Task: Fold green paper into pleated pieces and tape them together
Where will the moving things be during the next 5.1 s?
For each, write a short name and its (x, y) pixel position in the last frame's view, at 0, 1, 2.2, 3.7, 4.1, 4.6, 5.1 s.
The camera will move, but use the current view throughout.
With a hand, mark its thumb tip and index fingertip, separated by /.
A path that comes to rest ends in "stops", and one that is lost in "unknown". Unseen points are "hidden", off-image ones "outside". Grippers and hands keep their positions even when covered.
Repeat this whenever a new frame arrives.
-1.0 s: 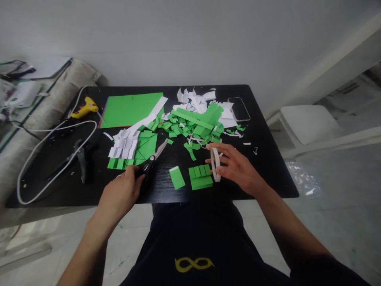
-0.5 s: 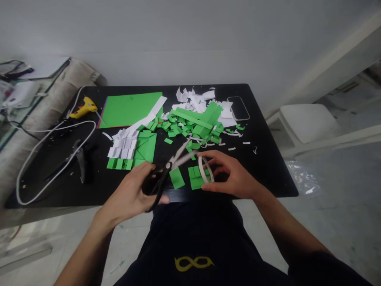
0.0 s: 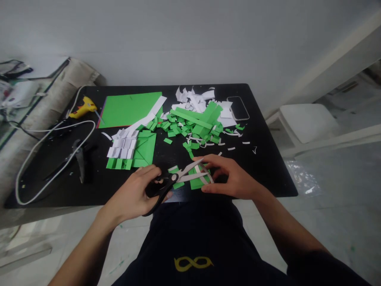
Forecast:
black-handled scissors: (174, 178) (162, 165) (161, 165) (156, 160) stops
roll of white tape: (204, 175) (202, 175) (203, 174) (225, 162) stops
short white tape strip: hidden hidden hidden (188, 161) (177, 164) (169, 171) (150, 169)
left hand: (170, 190)/(157, 187) (162, 179)/(150, 176) (158, 179)/(144, 186) (150, 176)/(144, 177) (161, 173)/(161, 170) (164, 176)/(164, 182) (145, 173)/(147, 179)
right hand: (201, 190)/(192, 160) (200, 183)/(192, 163) (202, 180)/(194, 158) (192, 164)/(187, 159) (184, 175)/(176, 164) (176, 175)/(168, 166) (179, 181)/(167, 171)

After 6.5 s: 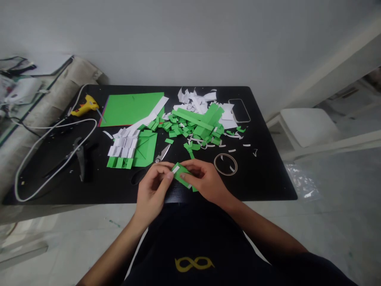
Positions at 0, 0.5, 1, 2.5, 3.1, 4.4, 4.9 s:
small green paper rectangle: (183, 176) (182, 178) (182, 178) (188, 184) (194, 182) (188, 178) (189, 179)
short white tape strip: (176, 169) (176, 168) (177, 168) (182, 173) (188, 172) hidden hidden
left hand: (172, 172)/(172, 177) (173, 173)/(173, 177) (172, 173)/(172, 176) (181, 175)/(180, 180) (182, 176)/(185, 176) (185, 181)/(189, 182) (185, 181)/(189, 182)
right hand: (178, 175)/(177, 167) (176, 173)/(178, 172) (176, 173)/(179, 172) (183, 173)/(183, 176) (191, 170)/(191, 173) (191, 176)/(185, 178) (191, 176)/(186, 179)

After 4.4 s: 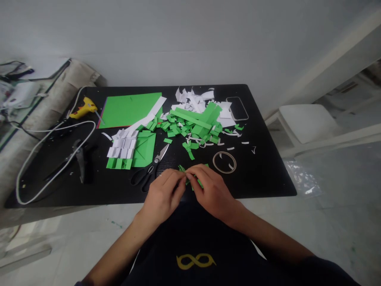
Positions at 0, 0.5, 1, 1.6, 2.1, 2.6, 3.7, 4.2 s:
small green paper rectangle: (186, 176) (187, 178) (187, 178) (187, 181) (187, 180) (186, 177) (179, 169) (176, 169)
left hand: (184, 180)/(188, 181) (184, 180)/(187, 181) (183, 180)/(186, 182) (183, 180)/(183, 185) (183, 180)/(183, 184) (176, 174)/(177, 179) (186, 180)/(184, 188) (183, 178)/(184, 185)
right hand: (189, 175)/(183, 177) (189, 175)/(185, 178) (189, 174)/(186, 177) (189, 177)/(185, 181) (191, 175)/(191, 180) (199, 164)/(196, 162) (187, 171)/(192, 171) (190, 174)/(188, 176)

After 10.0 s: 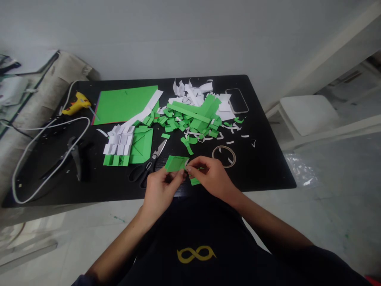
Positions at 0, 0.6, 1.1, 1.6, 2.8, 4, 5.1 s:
small green paper rectangle: (176, 164) (177, 165) (177, 163) (171, 162) (170, 160) (181, 176) (181, 176)
left hand: (183, 171)/(182, 176) (182, 171)/(182, 177) (183, 171)/(183, 175) (179, 168)/(180, 175) (170, 167)/(172, 171) (172, 174)/(183, 168) (184, 189)/(181, 172)
right hand: (187, 167)/(186, 170) (188, 167)/(185, 171) (189, 167)/(187, 170) (218, 147)/(214, 146) (206, 161)/(199, 153) (188, 170)/(191, 172) (189, 172)/(188, 170)

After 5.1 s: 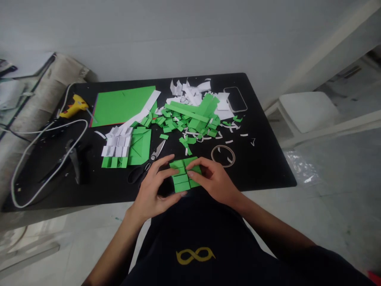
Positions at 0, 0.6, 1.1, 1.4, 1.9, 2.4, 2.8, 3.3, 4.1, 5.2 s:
left hand: (184, 190)/(179, 173) (183, 197)/(177, 175) (174, 173)/(172, 172) (173, 173)/(169, 171) (172, 174)/(169, 174) (173, 173)/(169, 173) (174, 175)/(171, 175) (185, 179)/(180, 184) (187, 177)/(182, 181) (179, 177)/(182, 177)
right hand: (188, 172)/(187, 171) (190, 174)/(189, 170) (188, 176)/(186, 164) (188, 176)/(186, 165) (189, 174)/(187, 169) (188, 175)/(186, 169) (182, 178)/(189, 171) (186, 169)/(193, 163) (186, 167)/(193, 165) (183, 175)/(188, 169)

